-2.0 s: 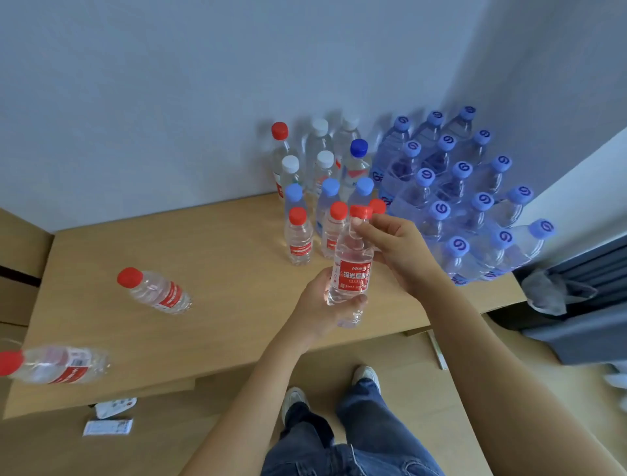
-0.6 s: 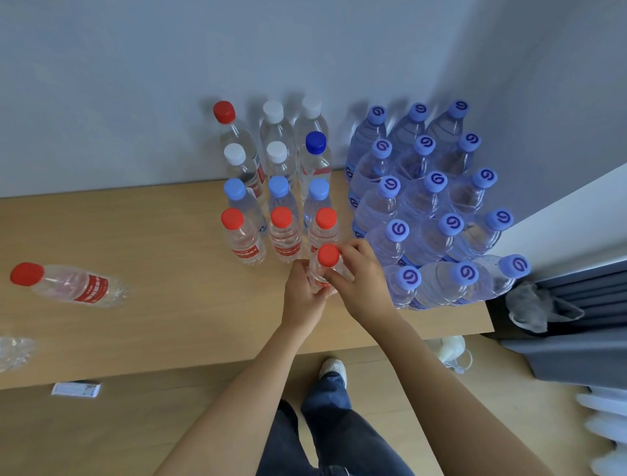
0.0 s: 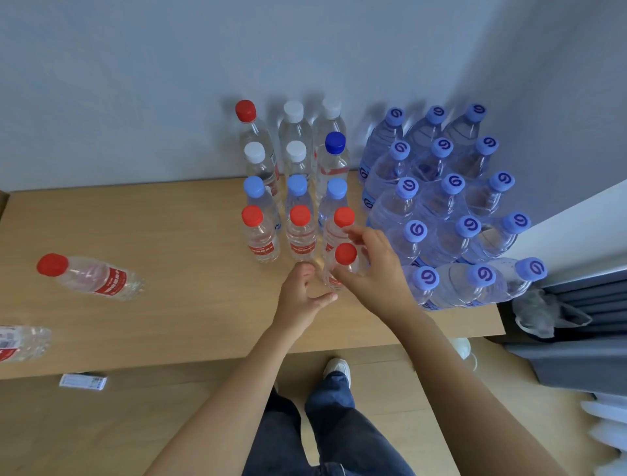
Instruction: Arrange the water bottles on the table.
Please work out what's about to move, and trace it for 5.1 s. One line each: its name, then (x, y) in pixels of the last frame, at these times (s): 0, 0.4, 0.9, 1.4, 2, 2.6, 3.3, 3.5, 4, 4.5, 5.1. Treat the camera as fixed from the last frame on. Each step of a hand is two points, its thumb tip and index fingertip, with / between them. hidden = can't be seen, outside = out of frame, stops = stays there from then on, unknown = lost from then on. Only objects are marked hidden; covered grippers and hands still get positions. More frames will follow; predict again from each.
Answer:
small red-capped water bottle: (94, 278) (94, 278) (94, 278) (93, 277) (124, 282) (187, 272) (283, 277) (294, 284) (299, 283) (301, 264) (312, 262)
left hand: (337, 296)/(320, 271) (261, 296)/(238, 277) (128, 328)/(108, 317) (93, 334)/(69, 324) (136, 324)/(130, 295) (186, 319)/(195, 295) (291, 315)/(284, 283) (300, 319)/(296, 289) (307, 304)/(299, 281) (306, 280)/(300, 270) (260, 299)/(245, 272)
right hand: (334, 266)/(343, 230) (252, 250)/(262, 220) (84, 287)/(94, 252) (50, 283)/(53, 260) (13, 248)/(87, 252) (121, 211)/(142, 229) (264, 269)/(269, 261) (280, 280)/(288, 271) (287, 283)/(292, 266) (304, 256)/(305, 246) (262, 226)/(277, 210)

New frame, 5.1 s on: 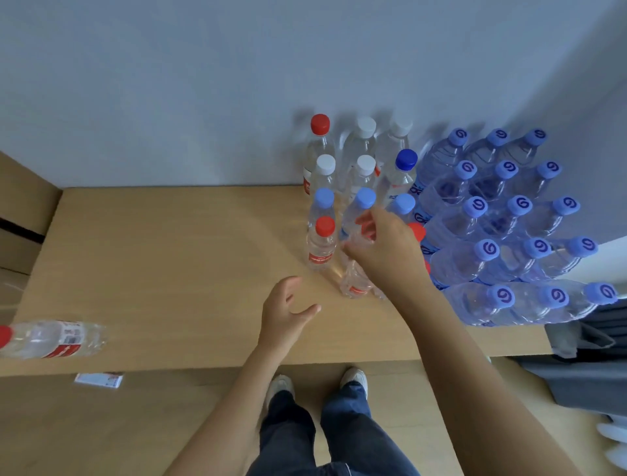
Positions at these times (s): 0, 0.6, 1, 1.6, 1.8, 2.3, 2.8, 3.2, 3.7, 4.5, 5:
small red-capped water bottle: (54, 340) (54, 340) (67, 330) (113, 335) (138, 328) (212, 297) (291, 282) (309, 289) (316, 277) stops
left hand: (319, 307)/(303, 279) (128, 370)/(100, 361) (68, 395)/(41, 390) (111, 382)/(83, 361) (132, 365)/(125, 342) (218, 335)/(208, 311) (301, 324)/(293, 294) (321, 317)/(313, 289) (326, 289)/(324, 273) (322, 312)/(294, 283) (419, 354)/(410, 309)
right hand: (344, 237)/(356, 222) (97, 313)/(108, 283) (7, 365)/(10, 321) (34, 331)/(30, 321) (64, 301)/(69, 299) (177, 252)/(181, 261) (277, 260)/(280, 255) (306, 285)/(304, 270) (314, 277)/(314, 257) (319, 271)/(334, 242) (472, 280)/(496, 256)

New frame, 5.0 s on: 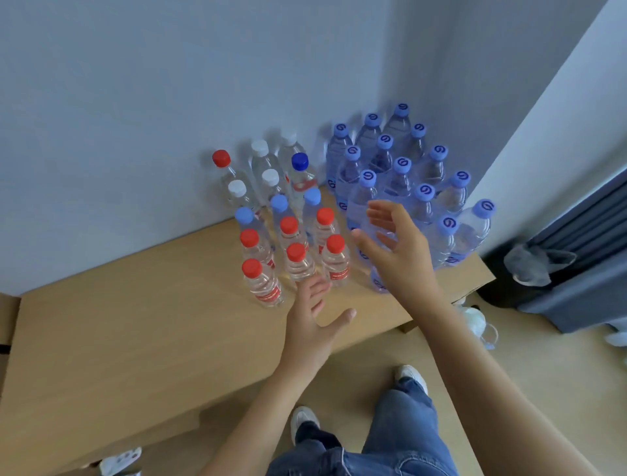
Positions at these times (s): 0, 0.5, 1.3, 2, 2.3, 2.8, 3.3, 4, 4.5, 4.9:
left hand: (353, 312)/(330, 277) (433, 261)/(401, 236) (422, 262)/(398, 241) (409, 210)/(368, 207) (399, 212)/(381, 212) (402, 215)/(386, 216) (389, 184)/(371, 187) (381, 184)/(375, 195) (379, 152)/(362, 162) (367, 156)/(358, 154)
right hand: (352, 231)/(366, 207) (476, 186)/(478, 163) (463, 232)/(471, 212) (456, 200)/(469, 178) (445, 203)/(448, 180) (440, 204)/(446, 184) (427, 177)/(441, 153) (420, 179)/(424, 164) (412, 151)/(419, 134) (404, 154)/(411, 138)

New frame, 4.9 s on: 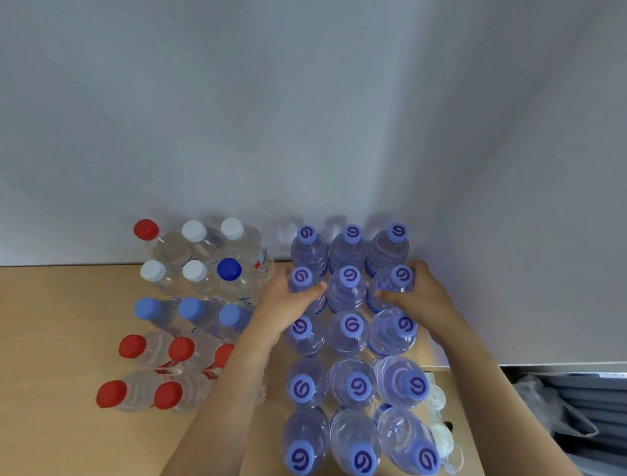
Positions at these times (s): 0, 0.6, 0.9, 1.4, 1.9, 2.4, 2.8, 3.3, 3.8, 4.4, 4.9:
small red-capped water bottle: (133, 391) (133, 391) (133, 391) (133, 391) (133, 391) (133, 391) (133, 391) (133, 391) (142, 389) (150, 391) (150, 391)
left hand: (324, 281)/(312, 277) (323, 281)/(311, 281) (321, 251)/(297, 249) (325, 247)/(316, 248) (329, 243)/(305, 241) (271, 246)/(253, 231) (145, 311)/(145, 288) (124, 381)/(116, 362) (152, 394)/(147, 393) (150, 359)/(125, 360) (159, 348)/(151, 353)
right hand: (376, 293)/(397, 271) (371, 295)/(389, 270) (375, 256)/(410, 236) (372, 253)/(392, 238) (371, 253)/(396, 229) (360, 244)/(396, 197) (226, 318)/(269, 262) (187, 399)/(245, 349) (200, 415)/(230, 379) (173, 393)/(187, 377) (216, 368)/(235, 358)

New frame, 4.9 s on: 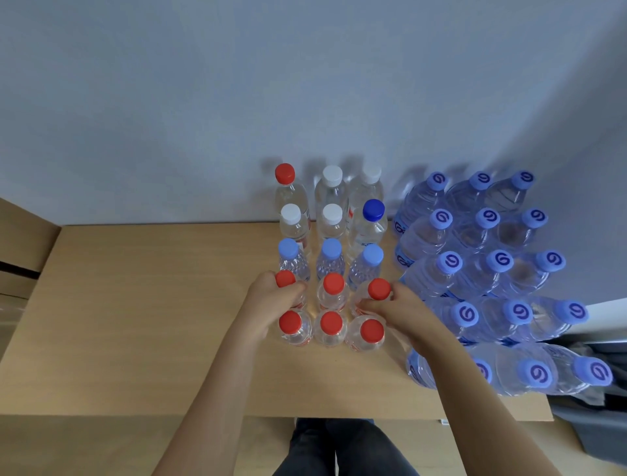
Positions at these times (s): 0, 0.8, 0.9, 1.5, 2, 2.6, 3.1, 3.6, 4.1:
left hand: (300, 287)/(295, 290) (309, 256)/(284, 264) (308, 248)/(287, 255) (313, 253)/(308, 258) (310, 223)/(289, 232) (313, 223)/(306, 236) (314, 197)/(297, 214) (308, 186)/(297, 204) (312, 187)/(304, 203)
right hand: (356, 305)/(365, 299) (352, 268)/(380, 261) (352, 260)/(378, 258) (349, 267)/(363, 266) (355, 233)/(380, 234) (346, 228)/(360, 235) (355, 194)/(362, 214) (350, 184)/(357, 198) (352, 188)/(368, 199)

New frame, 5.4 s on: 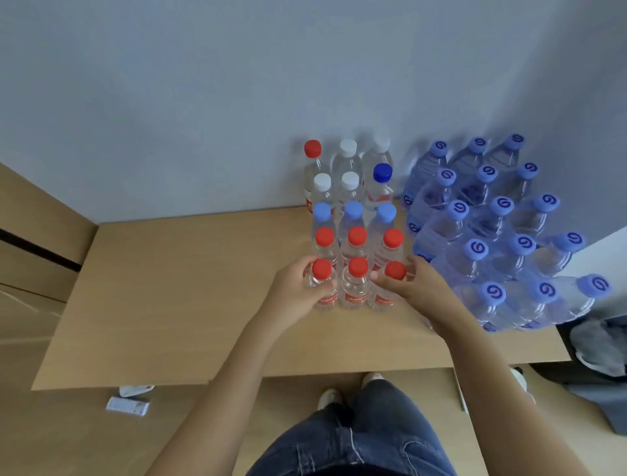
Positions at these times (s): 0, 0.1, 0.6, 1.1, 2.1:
small red-capped water bottle: (323, 283) (323, 284) (323, 284) (314, 274) (314, 274)
left hand: (333, 283)/(328, 262) (330, 288)/(329, 264) (332, 288)/(326, 265) (391, 287)/(384, 256) (499, 322)/(482, 285)
right hand: (368, 276)/(383, 255) (369, 301)/(388, 273) (380, 300)/(394, 273) (410, 289)/(426, 244) (566, 318)/(585, 286)

